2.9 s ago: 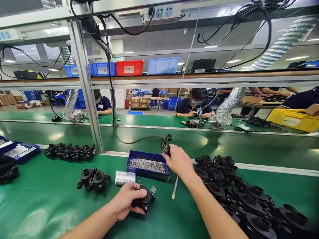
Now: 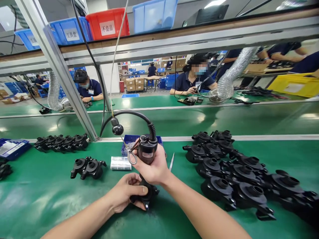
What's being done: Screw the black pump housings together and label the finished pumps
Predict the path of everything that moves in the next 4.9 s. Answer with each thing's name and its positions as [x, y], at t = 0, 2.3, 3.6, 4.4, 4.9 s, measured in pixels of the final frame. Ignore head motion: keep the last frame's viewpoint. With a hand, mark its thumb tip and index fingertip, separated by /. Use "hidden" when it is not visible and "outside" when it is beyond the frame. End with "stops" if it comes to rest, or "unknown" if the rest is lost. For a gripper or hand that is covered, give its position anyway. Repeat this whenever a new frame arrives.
black pump housing: [145, 195] [142, 202] [135, 196] [144, 191] [145, 196]
black corded electric screwdriver: [147, 157] [145, 159] [178, 138] [152, 150] [144, 153]
left hand: [150, 191]/[148, 183] [137, 198]/[140, 190] [121, 179]/[137, 179] [143, 190]/[142, 181] [145, 192]/[145, 183]
right hand: [126, 158]/[135, 151] [126, 176]/[132, 165] [185, 127]/[175, 126] [144, 161]/[152, 152] [135, 160]/[148, 156]

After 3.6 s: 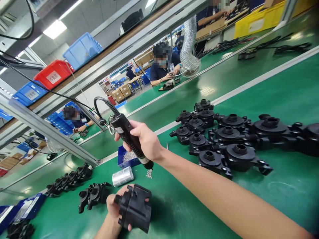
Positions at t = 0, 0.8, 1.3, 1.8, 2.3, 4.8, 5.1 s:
black pump housing: [135, 208] [142, 199] [143, 203] [138, 196] [127, 184] [79, 231] outside
black corded electric screwdriver: [132, 141] [121, 160] [118, 165] [124, 150] [162, 143] stops
left hand: [116, 196]/[134, 188] [138, 199]/[141, 188] [140, 199]/[143, 189] [140, 201]/[137, 182] [130, 186]/[125, 173] outside/[97, 224] outside
right hand: [130, 130]/[123, 133] [106, 175]/[116, 162] [103, 177]/[113, 168] [107, 160]/[115, 155] [138, 181]/[131, 172] unknown

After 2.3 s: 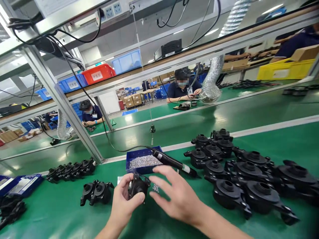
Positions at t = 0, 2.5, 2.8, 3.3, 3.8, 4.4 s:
black pump housing: [138, 189] [80, 223] outside [66, 236] [78, 223] outside
left hand: [143, 191]/[136, 177] outside/[96, 221] outside [76, 236]/[73, 220] [81, 234]/[82, 215] outside

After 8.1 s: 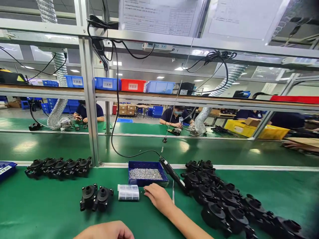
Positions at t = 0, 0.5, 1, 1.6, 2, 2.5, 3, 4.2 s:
black pump housing: hidden [149, 232] [151, 234] [152, 236] [161, 223] [165, 221] stops
black corded electric screwdriver: [173, 174] [173, 174] [173, 174] [173, 174] [175, 176] [183, 165] [184, 168] [173, 178]
right hand: [146, 191]/[143, 192] [153, 192]/[150, 183] [153, 206]/[151, 193] [155, 211]/[146, 200] [166, 170]/[167, 165] [190, 146]/[176, 146] [193, 155]/[175, 153] [163, 179]/[167, 177]

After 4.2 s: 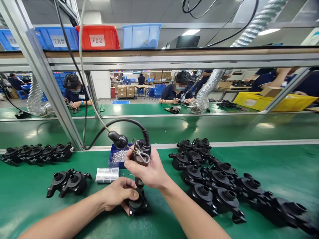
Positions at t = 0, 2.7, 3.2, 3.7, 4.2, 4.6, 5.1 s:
black corded electric screwdriver: [142, 163] [133, 180] [147, 161] [144, 162] [139, 159] [140, 160] [144, 159]
right hand: [125, 166]/[132, 163] [104, 186]/[116, 178] [158, 154]/[137, 143] [145, 162]/[132, 156] [124, 159]/[133, 158] [125, 160]/[132, 158] [128, 155]/[136, 154]

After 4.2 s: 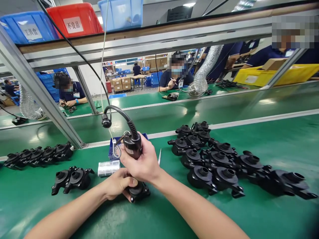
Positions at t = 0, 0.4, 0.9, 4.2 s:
black corded electric screwdriver: [134, 150] [136, 151] [138, 150] [127, 169]
left hand: [137, 184]/[140, 182] [137, 184]/[140, 182] [137, 185]/[138, 180] [138, 175]/[137, 176]
right hand: [118, 152]/[127, 150] [120, 152]/[127, 150] [121, 147]/[130, 145] [109, 161]/[116, 155]

